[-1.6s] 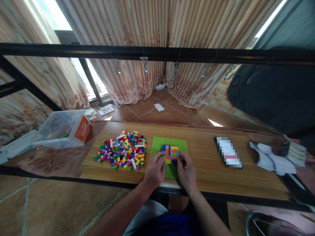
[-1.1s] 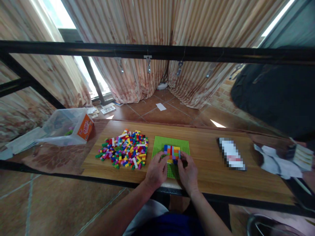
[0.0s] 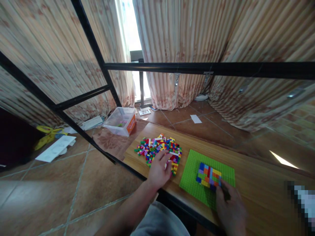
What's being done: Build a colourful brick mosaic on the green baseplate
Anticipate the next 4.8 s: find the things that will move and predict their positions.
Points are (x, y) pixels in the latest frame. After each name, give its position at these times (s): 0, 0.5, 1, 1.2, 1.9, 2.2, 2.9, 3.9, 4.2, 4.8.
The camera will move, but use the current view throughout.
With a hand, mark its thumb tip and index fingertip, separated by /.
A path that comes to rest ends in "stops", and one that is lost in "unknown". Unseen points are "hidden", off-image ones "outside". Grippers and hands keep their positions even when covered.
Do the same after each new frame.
small orange brick: hidden hidden hidden hidden hidden hidden (177, 180) (191, 206) (192, 206) (197, 205)
white and yellow brick piece: hidden hidden hidden hidden hidden hidden (179, 183) (195, 211) (195, 211) (201, 212)
left hand: (170, 162)/(173, 156) (142, 148)/(142, 144) (157, 138)/(159, 138) (157, 138)/(159, 138) (159, 139)/(161, 139) (163, 133)/(163, 132) (179, 178)/(178, 172) (196, 215)/(192, 208) (198, 212)/(195, 212) (197, 210)/(199, 208)
right hand: (218, 186)/(219, 181) (218, 186)/(218, 180) (217, 186)/(218, 180) (217, 186)/(217, 180) (218, 186)/(218, 181) (217, 185)/(217, 180) (222, 187)/(221, 181) (197, 215)/(191, 211) (200, 215)/(194, 215) (209, 208)/(197, 213)

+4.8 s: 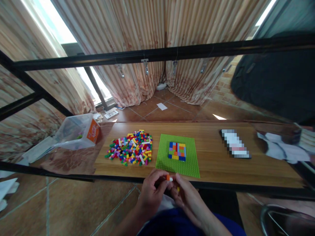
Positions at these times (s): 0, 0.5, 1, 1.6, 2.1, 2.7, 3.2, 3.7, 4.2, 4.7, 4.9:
small orange brick: (168, 177) (169, 180) (167, 184) hidden hidden hidden hidden hidden hidden hidden hidden
white and yellow brick piece: (171, 180) (172, 185) (173, 190) (147, 156) hidden hidden hidden hidden hidden hidden hidden
yellow brick: hidden hidden hidden hidden hidden hidden (139, 156) (141, 160) (144, 164) (148, 175) (146, 171)
left hand: (169, 181)/(170, 178) (168, 183)/(172, 182) (168, 187)/(170, 185) (135, 168)/(134, 160) (126, 166)/(125, 158) (126, 165)/(125, 158) (139, 157)/(140, 153) (141, 161)/(140, 152) (146, 166)/(144, 155) (151, 174)/(145, 165) (148, 169)/(145, 163)
right hand: (175, 173)/(170, 183) (172, 180)/(171, 190) (170, 181)/(168, 184) (146, 156)/(147, 156) (138, 146)/(137, 145) (132, 142)/(131, 143) (141, 156)/(138, 153) (144, 163)/(142, 158) (144, 166)/(142, 163) (147, 165)/(148, 172) (150, 161)/(151, 168)

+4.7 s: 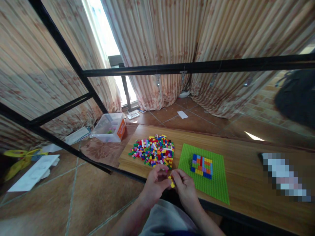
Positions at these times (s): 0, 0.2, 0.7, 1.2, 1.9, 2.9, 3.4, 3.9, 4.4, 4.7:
small light blue brick: hidden hidden hidden hidden hidden (161, 155) (164, 158) (166, 150) (166, 150) (163, 151)
left hand: (175, 181)/(169, 171) (173, 176)/(169, 169) (154, 160)/(154, 157) (151, 151)/(155, 148) (155, 158)/(156, 156) (162, 158)/(162, 156) (164, 159)/(163, 159) (154, 149)/(156, 147) (153, 149)/(156, 146) (138, 151)/(139, 147)
right hand: (171, 171)/(171, 179) (175, 168)/(174, 175) (169, 163)/(168, 161) (160, 150)/(157, 149) (163, 150)/(160, 149) (162, 157)/(161, 154) (165, 158)/(164, 157) (165, 151)/(165, 148) stops

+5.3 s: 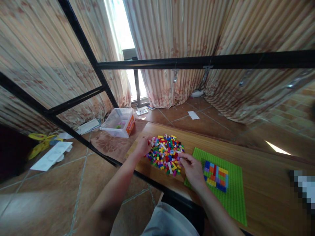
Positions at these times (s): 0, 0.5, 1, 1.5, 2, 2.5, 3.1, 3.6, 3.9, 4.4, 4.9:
white brick: hidden hidden (165, 147) (172, 162) (173, 168) (175, 170) (177, 173) (162, 157) hidden hidden hidden
left hand: (150, 145)/(155, 139) (157, 143)/(157, 140) (164, 150)/(165, 145) (179, 170)/(177, 169) (181, 174)/(179, 175) (183, 177)/(182, 176) (180, 177)/(180, 181) (161, 158)/(162, 157) (160, 154)/(163, 154) (156, 144)/(156, 142) (154, 142)/(155, 143)
right hand: (179, 157)/(177, 155) (179, 159)/(177, 158) (176, 156)/(173, 155) (176, 165)/(175, 166) (178, 171)/(177, 177) (185, 173)/(182, 175) (183, 176)/(180, 181) (175, 159)/(174, 157) (171, 149)/(169, 149) (175, 152)/(173, 150) (178, 158)/(174, 156)

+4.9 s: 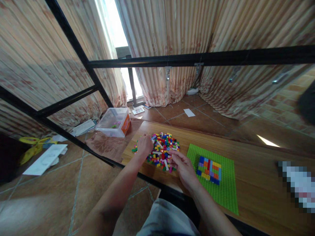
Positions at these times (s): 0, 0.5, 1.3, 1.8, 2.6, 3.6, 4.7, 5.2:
long light blue brick: (153, 140) (163, 151) (168, 157) (167, 160) (156, 145) hidden hidden hidden
dark green brick: hidden hidden hidden hidden hidden hidden (142, 156) (166, 171)
left hand: (150, 141)/(151, 141) (160, 155)/(162, 154) (167, 161)/(167, 159) (170, 167)/(169, 165) (155, 148)/(157, 147) (136, 144)/(140, 142) (141, 160)/(142, 158) (163, 174)/(164, 176)
right hand: (173, 154)/(169, 153) (172, 150)/(168, 149) (176, 154)/(174, 154) (168, 165)/(167, 169) (162, 146)/(161, 143) (173, 155)/(171, 154) (168, 164)/(164, 163) (177, 163)/(172, 163)

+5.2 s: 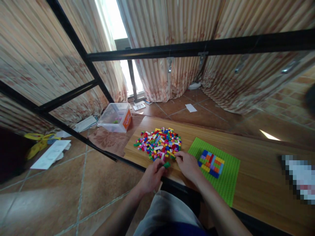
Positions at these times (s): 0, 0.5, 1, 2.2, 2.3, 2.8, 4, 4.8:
left hand: (164, 168)/(166, 170) (167, 166)/(168, 169) (169, 167)/(171, 168) (163, 162)/(164, 162) (162, 162)/(164, 162) (162, 165)/(164, 160) (162, 163)/(164, 159) (180, 179)/(185, 178)
right hand: (178, 157)/(173, 157) (183, 155)/(177, 155) (190, 170)/(184, 168) (187, 174)/(184, 171) (188, 172)/(185, 169) (173, 161)/(171, 158) (173, 158)/(172, 160) (183, 176)/(182, 180)

